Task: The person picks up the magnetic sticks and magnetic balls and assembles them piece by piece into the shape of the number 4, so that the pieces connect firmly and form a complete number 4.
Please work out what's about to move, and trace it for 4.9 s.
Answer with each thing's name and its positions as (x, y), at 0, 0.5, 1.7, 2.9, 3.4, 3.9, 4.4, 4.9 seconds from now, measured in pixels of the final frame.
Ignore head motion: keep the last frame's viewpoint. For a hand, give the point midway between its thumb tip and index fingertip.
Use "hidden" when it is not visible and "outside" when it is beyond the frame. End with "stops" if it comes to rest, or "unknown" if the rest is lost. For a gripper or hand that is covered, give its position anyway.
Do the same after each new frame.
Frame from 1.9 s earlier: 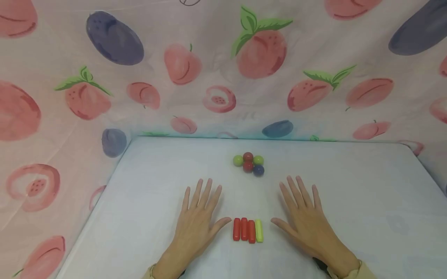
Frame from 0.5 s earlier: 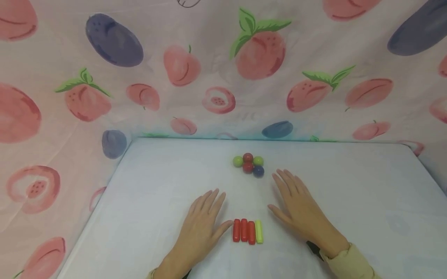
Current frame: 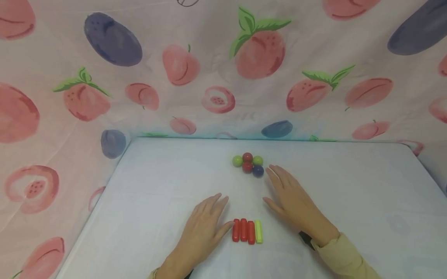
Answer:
red magnetic stick: (236, 230) (236, 230) (237, 229) (230, 228) (231, 223) (232, 212) (236, 204) (241, 197)
blue magnetic ball: (258, 171) (258, 171) (258, 171) (256, 175) (259, 177) (262, 177) (264, 181) (263, 186)
left hand: (232, 211) (234, 214) (239, 223) (233, 230) (234, 225) (234, 212) (239, 204) (243, 197)
right hand: (267, 185) (262, 180) (258, 175) (258, 175) (259, 177) (261, 179) (264, 183) (263, 189)

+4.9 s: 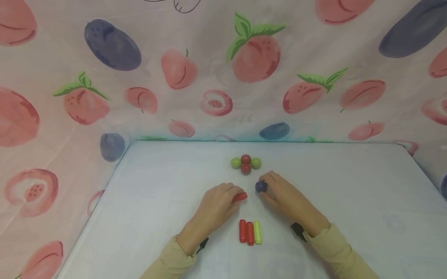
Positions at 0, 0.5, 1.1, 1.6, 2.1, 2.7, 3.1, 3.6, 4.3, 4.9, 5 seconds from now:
left hand: (241, 198) (244, 195) (246, 194) (246, 194) (246, 194) (245, 181) (246, 175) stops

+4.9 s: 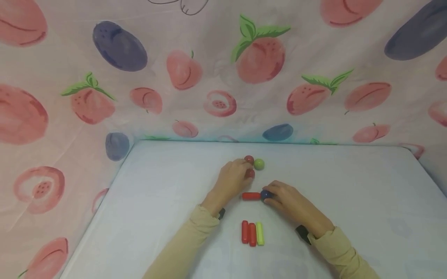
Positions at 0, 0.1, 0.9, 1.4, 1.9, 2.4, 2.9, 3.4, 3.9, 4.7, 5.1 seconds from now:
red magnetic ball: (250, 174) (249, 173) (238, 179) (235, 187) (235, 193) stops
left hand: (252, 173) (251, 173) (242, 180) (238, 188) (238, 195) stops
right hand: (265, 196) (265, 197) (265, 197) (264, 197) (264, 196) (263, 196) (263, 196) (262, 197) (260, 210) (257, 228) (257, 232)

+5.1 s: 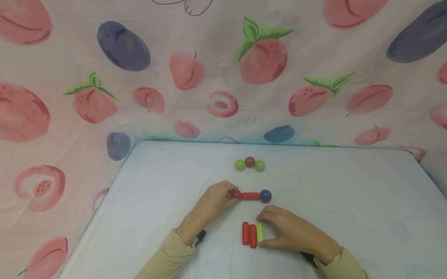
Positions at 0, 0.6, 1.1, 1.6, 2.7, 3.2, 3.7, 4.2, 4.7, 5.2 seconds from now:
blue magnetic ball: (265, 196) (265, 196) (265, 196) (265, 196) (266, 202) (265, 202) (265, 204) stops
yellow-green magnetic stick: (260, 234) (260, 232) (260, 232) (260, 225) (255, 204) (253, 195) (249, 192) (245, 188) (241, 186) (239, 186)
right hand: (258, 233) (259, 234) (259, 233) (259, 226) (255, 206) (253, 199) (250, 194) (245, 190) (242, 187) (240, 187)

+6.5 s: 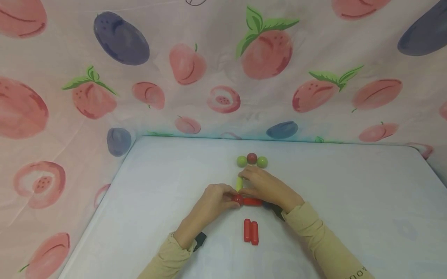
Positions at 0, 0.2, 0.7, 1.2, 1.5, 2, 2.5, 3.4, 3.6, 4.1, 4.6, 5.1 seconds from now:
red magnetic stick: (255, 233) (255, 233) (255, 233) (255, 233) (255, 233) (255, 233) (255, 233) (255, 233) (255, 233) (255, 232) (255, 230) (259, 219)
right hand: (242, 186) (242, 186) (245, 186) (249, 192) (252, 199) (255, 210) (258, 219) (255, 232) (254, 233) (255, 233) (255, 232) (259, 219)

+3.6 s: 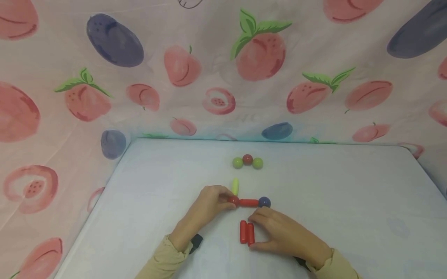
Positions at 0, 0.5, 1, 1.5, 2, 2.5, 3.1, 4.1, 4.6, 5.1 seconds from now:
red magnetic stick: (251, 234) (251, 233) (251, 232) (255, 219) (259, 208) (261, 198) (265, 189) stops
right hand: (250, 234) (251, 234) (251, 233) (255, 220) (259, 210) (261, 201) (265, 191) stops

